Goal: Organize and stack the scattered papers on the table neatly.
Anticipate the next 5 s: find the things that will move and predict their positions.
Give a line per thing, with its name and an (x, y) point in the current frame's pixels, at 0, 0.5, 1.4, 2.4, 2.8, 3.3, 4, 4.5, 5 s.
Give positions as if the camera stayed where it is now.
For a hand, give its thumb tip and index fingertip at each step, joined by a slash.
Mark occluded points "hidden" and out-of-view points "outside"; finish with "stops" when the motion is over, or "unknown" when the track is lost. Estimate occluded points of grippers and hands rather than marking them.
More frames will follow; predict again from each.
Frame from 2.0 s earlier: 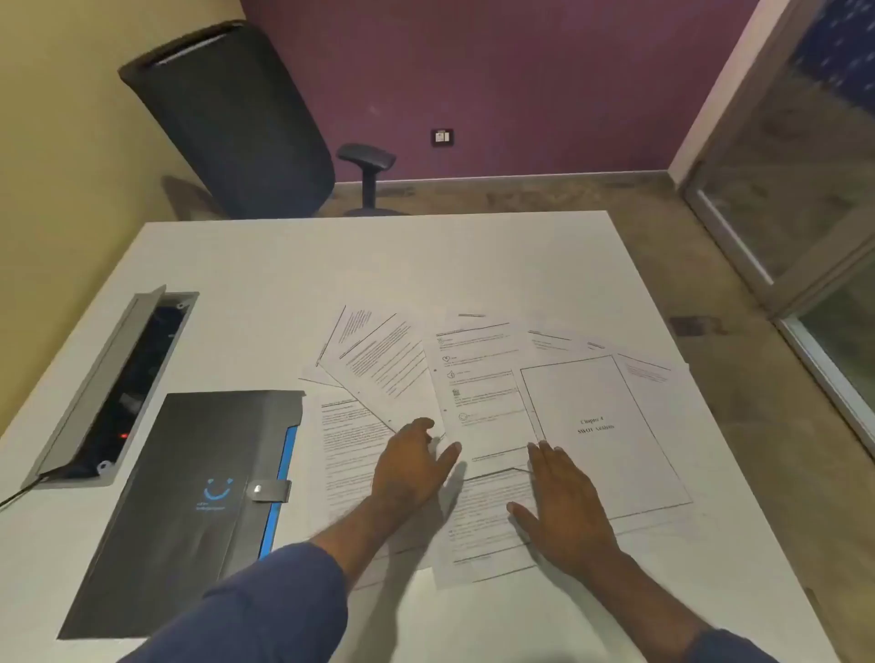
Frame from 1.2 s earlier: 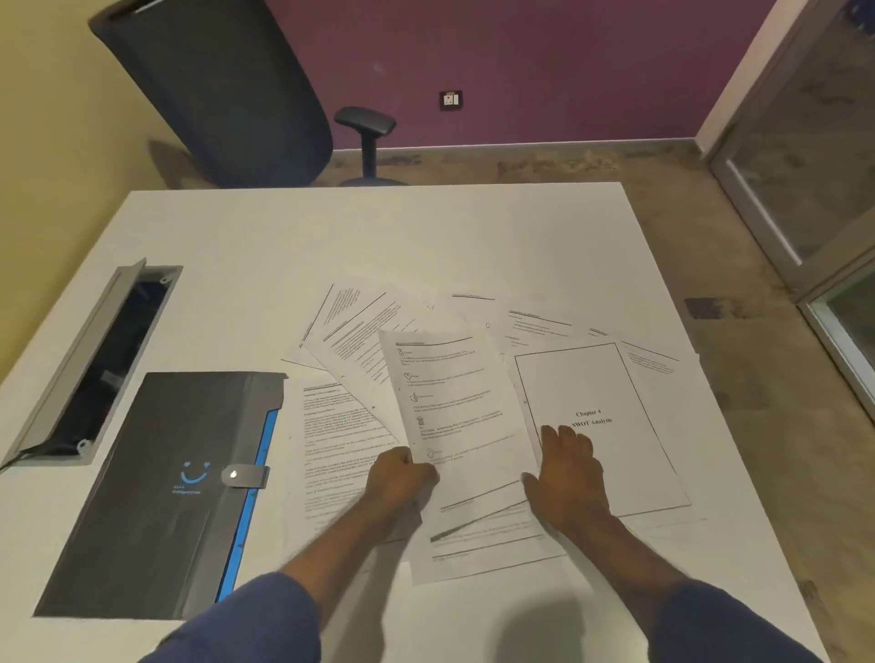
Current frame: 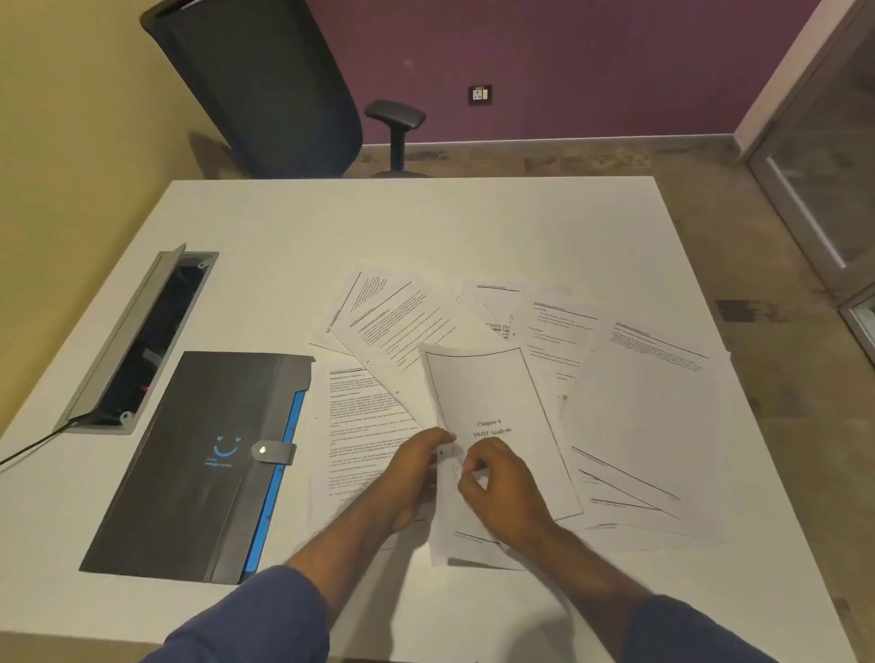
stack of printed papers: (495, 458) (482, 438) (473, 394) (487, 365) (453, 410) (455, 414) (475, 426) (458, 423) (427, 452)
Chapter 4 title sheet: (498, 437) (485, 429) (472, 391) (487, 359) (457, 395) (457, 409) (480, 432) (459, 424) (428, 447)
sheet with several text sections: (403, 335) (403, 335) (403, 335) (410, 363) (366, 389) hidden hidden hidden hidden
left hand: (457, 440)/(466, 457) (440, 457)/(452, 448) (427, 404)/(424, 378) (396, 404)/(385, 395) (366, 447)/(389, 416) (413, 415)/(413, 405) (444, 455)/(440, 442) (405, 417)/(412, 421) (376, 432)/(364, 425)
right hand: (465, 476)/(466, 475) (515, 436)/(551, 402) (510, 393)/(508, 377) (525, 360)/(524, 354) (500, 400)/(498, 394) (489, 424)/(489, 393) (533, 450)/(528, 449) (526, 467)/(536, 424) (556, 465)/(593, 440)

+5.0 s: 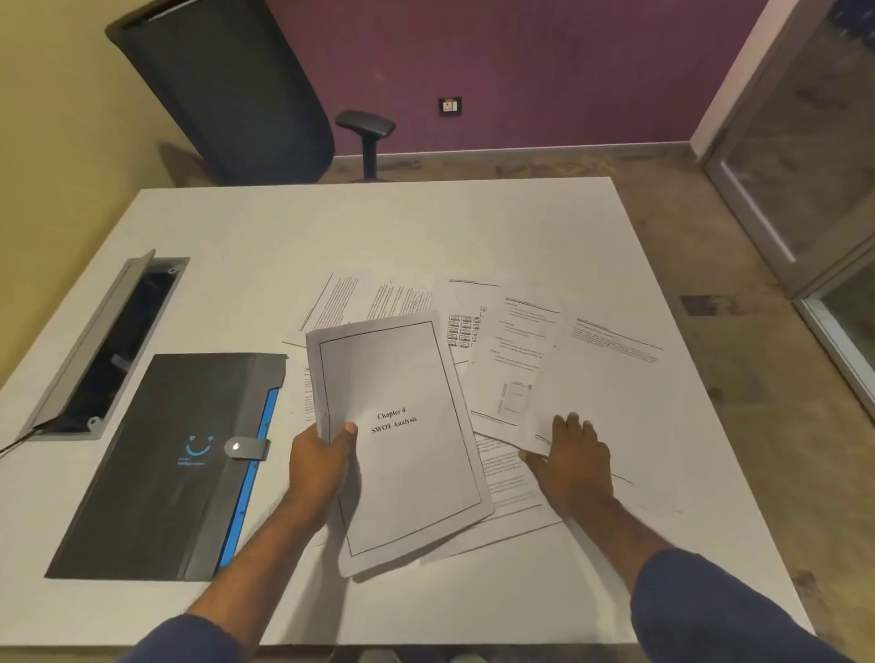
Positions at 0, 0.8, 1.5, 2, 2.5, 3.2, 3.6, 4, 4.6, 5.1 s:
stack of printed papers: (399, 437) (416, 460) (411, 439) (403, 444) (399, 437) (433, 413) (433, 413) (430, 344) (432, 367) (429, 364)
Chapter 4 title sheet: (399, 431) (413, 447) hidden hidden hidden hidden hidden hidden hidden hidden
mostly blank sheet with one paragraph: (602, 396) (484, 366) (412, 410) (400, 418) (393, 415) hidden hidden hidden hidden hidden
sheet with bullets and grey diagram: (517, 362) (517, 362) (517, 362) (523, 369) (537, 348) (415, 368) (402, 366) (390, 309) (393, 345) (387, 346)
left hand: (349, 420)/(337, 415) (368, 432)/(364, 432) (374, 430)/(360, 421) (347, 433)/(342, 432) (342, 429)/(338, 426) (359, 411)/(365, 407) (390, 433)/(384, 408) (385, 395)/(381, 353) (388, 359)/(383, 332) (382, 357)/(379, 343)
right hand: (525, 446)/(559, 421) (478, 453)/(449, 417) (407, 484)/(406, 441) (517, 422)/(573, 426) (570, 404)/(571, 393) (498, 426)/(489, 414) (490, 434)/(487, 395) (472, 363)/(483, 347) (476, 350)/(475, 332) (469, 365)/(478, 339)

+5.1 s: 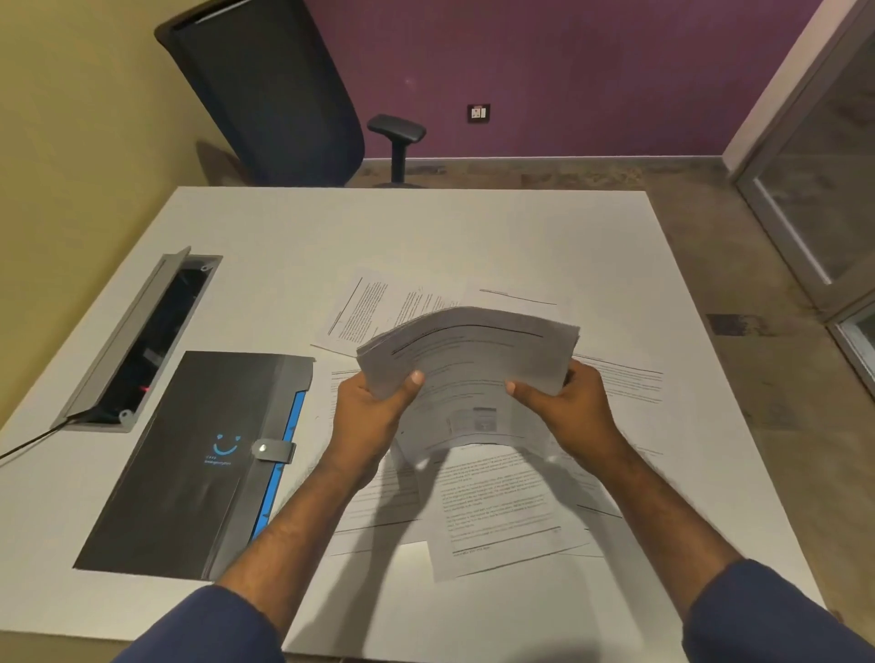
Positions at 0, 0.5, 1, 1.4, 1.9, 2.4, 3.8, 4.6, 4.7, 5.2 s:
stack of printed papers: (468, 380) (475, 388) (474, 377) (536, 417) (536, 422) (507, 414) (465, 411) (479, 405) (481, 381) (481, 418)
sheet with bullets and grey diagram: (468, 380) (474, 389) (473, 379) (536, 418) (535, 422) (506, 415) hidden hidden hidden hidden
sheet with grid table and text: (492, 495) (492, 495) (492, 495) (492, 495) (444, 452) (386, 450) (444, 427) (476, 420) (479, 394) (481, 420)
left hand: (421, 371)/(418, 356) (437, 411)/(433, 391) (432, 444)/(424, 407) (451, 477)/(405, 466) (426, 448)/(423, 462) (356, 455)/(338, 453) (384, 390)/(389, 377) (447, 408)/(438, 377) (448, 397)/(438, 369) (448, 433)/(441, 407)
right hand: (507, 383)/(518, 357) (505, 405)/(512, 390) (526, 391)/(519, 397) (573, 417)/(576, 407) (576, 420)/(577, 411) (543, 409)/(545, 399) (532, 402)/(529, 388) (520, 398)/(516, 380) (525, 389)/(523, 378) (523, 419)/(530, 392)

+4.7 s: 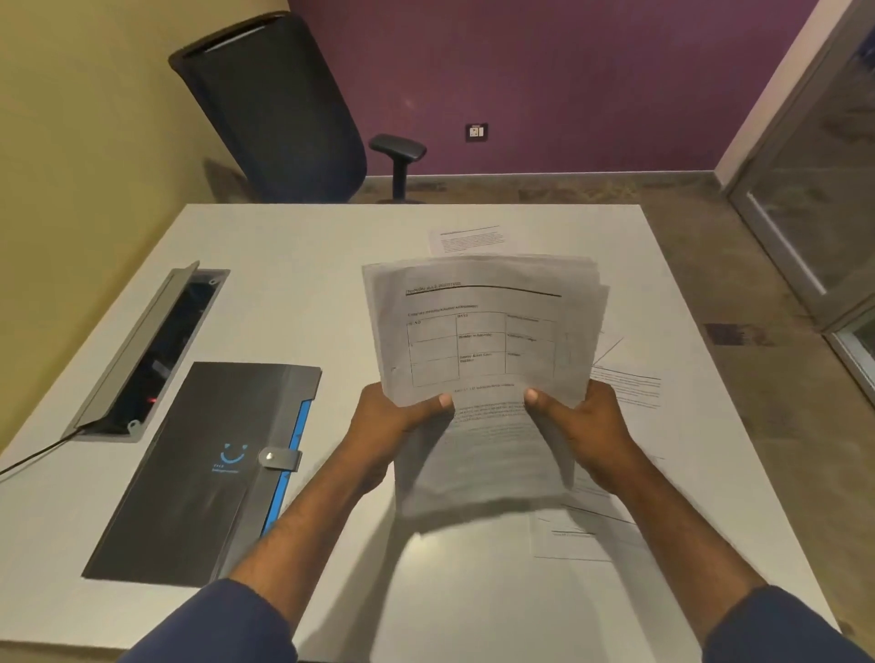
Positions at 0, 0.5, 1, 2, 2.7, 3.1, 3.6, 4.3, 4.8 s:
stack of printed papers: (484, 385) (484, 421) (463, 402) (397, 443) (394, 458) (404, 479) (414, 480) (413, 456) (423, 440)
sheet with grid table and text: (484, 385) (484, 420) (463, 400) (396, 436) (391, 450) (396, 472) hidden hidden hidden
sheet with organization chart: (606, 342) (606, 342) (606, 342) (521, 341) (527, 360) (438, 367) (406, 454) (405, 442) (417, 428)
left hand: (452, 400)/(442, 374) (453, 437)/(446, 411) (417, 405)/(420, 408) (357, 420)/(348, 416) (350, 440)/(345, 434) (360, 459)/(363, 439) (348, 405)/(385, 426) (371, 440)/(374, 424) (387, 414)/(394, 402)
right hand: (526, 392)/(524, 382) (525, 422)/(531, 396) (534, 407)/(525, 398) (487, 428)/(503, 378) (520, 412)/(503, 387) (452, 435)/(447, 443) (497, 524)/(464, 507) (487, 434)/(506, 395) (459, 427)/(454, 407)

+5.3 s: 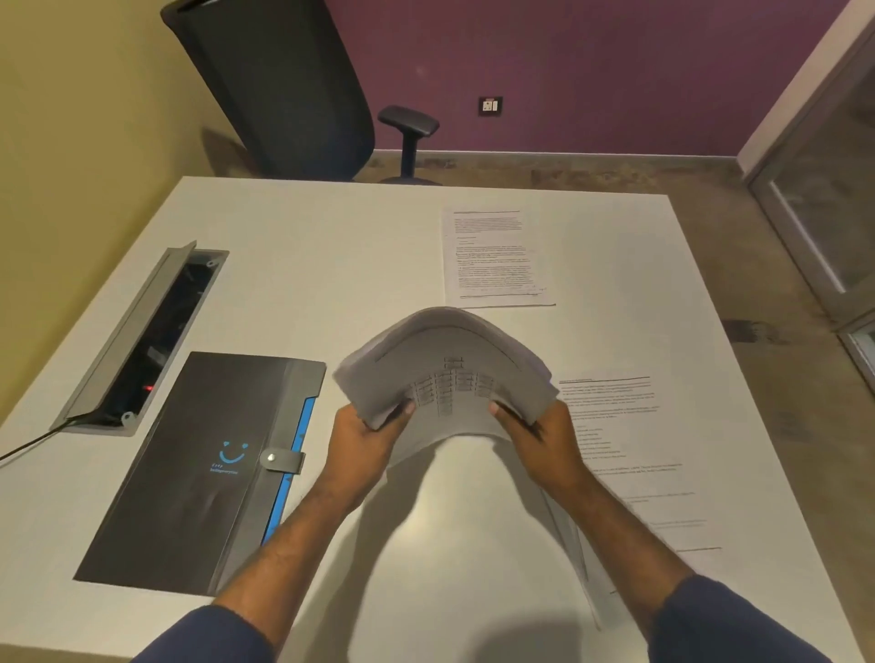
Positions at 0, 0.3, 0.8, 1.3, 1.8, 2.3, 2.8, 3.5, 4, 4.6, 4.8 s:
stack of printed papers: (446, 376) (423, 380) (421, 455) (439, 469) (445, 476) (468, 467) (469, 469) (470, 420) (472, 428) stops
sheet with organization chart: (446, 383) (423, 380) (421, 451) (436, 462) (441, 468) hidden hidden hidden hidden hidden hidden
sheet with text, list and round icons: (632, 458) (632, 458) (631, 456) (617, 458) (516, 434) (514, 434) (513, 429) (468, 393) stops
text sheet with handwritten notes: (495, 257) (495, 257) (495, 257) (495, 257) (495, 257) (495, 257) (495, 257) (495, 257) (492, 253) (494, 251) (517, 243)
left hand: (412, 398)/(411, 386) (378, 381)/(383, 388) (375, 431)/(370, 430) (392, 442)/(387, 440) (424, 434)/(422, 441) (436, 434)/(427, 435) (422, 420)/(418, 440) (414, 398)/(421, 400) (412, 393)/(419, 391) stops
right hand: (492, 401)/(487, 389) (493, 432)/(520, 394) (549, 474)/(578, 431) (569, 450)/(574, 420) (459, 416)/(469, 396) (447, 430)/(467, 425) (462, 469)/(463, 466) (460, 409)/(463, 407) (529, 292)/(560, 305) (539, 298)/(542, 299) (546, 300)/(542, 293)

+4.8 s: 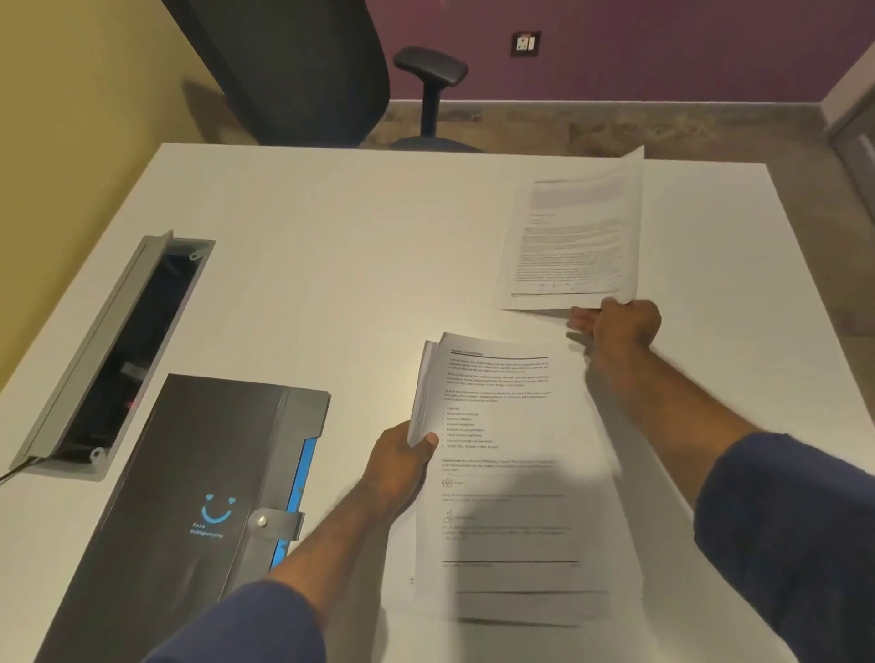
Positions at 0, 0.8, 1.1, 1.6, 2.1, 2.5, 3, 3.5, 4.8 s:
stack of printed papers: (506, 485) (487, 510) (497, 509) (535, 537) (563, 519) (563, 601) (580, 562) (554, 545) (533, 603)
sheet with text, list and round icons: (506, 465) (493, 577) hidden hidden hidden hidden hidden hidden hidden
text sheet with handwritten notes: (574, 239) (498, 442) (502, 472) (534, 498) (565, 486) (559, 591) (570, 538) (552, 544) (531, 593)
left hand: (432, 432)/(440, 428) (437, 476)/(441, 463) (446, 472)/(440, 454) (450, 513)/(450, 472) (485, 566)/(486, 497) (488, 573)/(497, 537) (506, 576)/(487, 506) (481, 559)/(477, 576) (389, 521)/(409, 528)
right hand: (610, 316)/(603, 305) (576, 531)/(563, 517) (577, 575)/(569, 566) (614, 536)/(598, 492) (632, 547)/(634, 501) (637, 588)/(634, 541) (657, 563)/(660, 559) (602, 569)/(609, 581) (655, 611)/(616, 543)

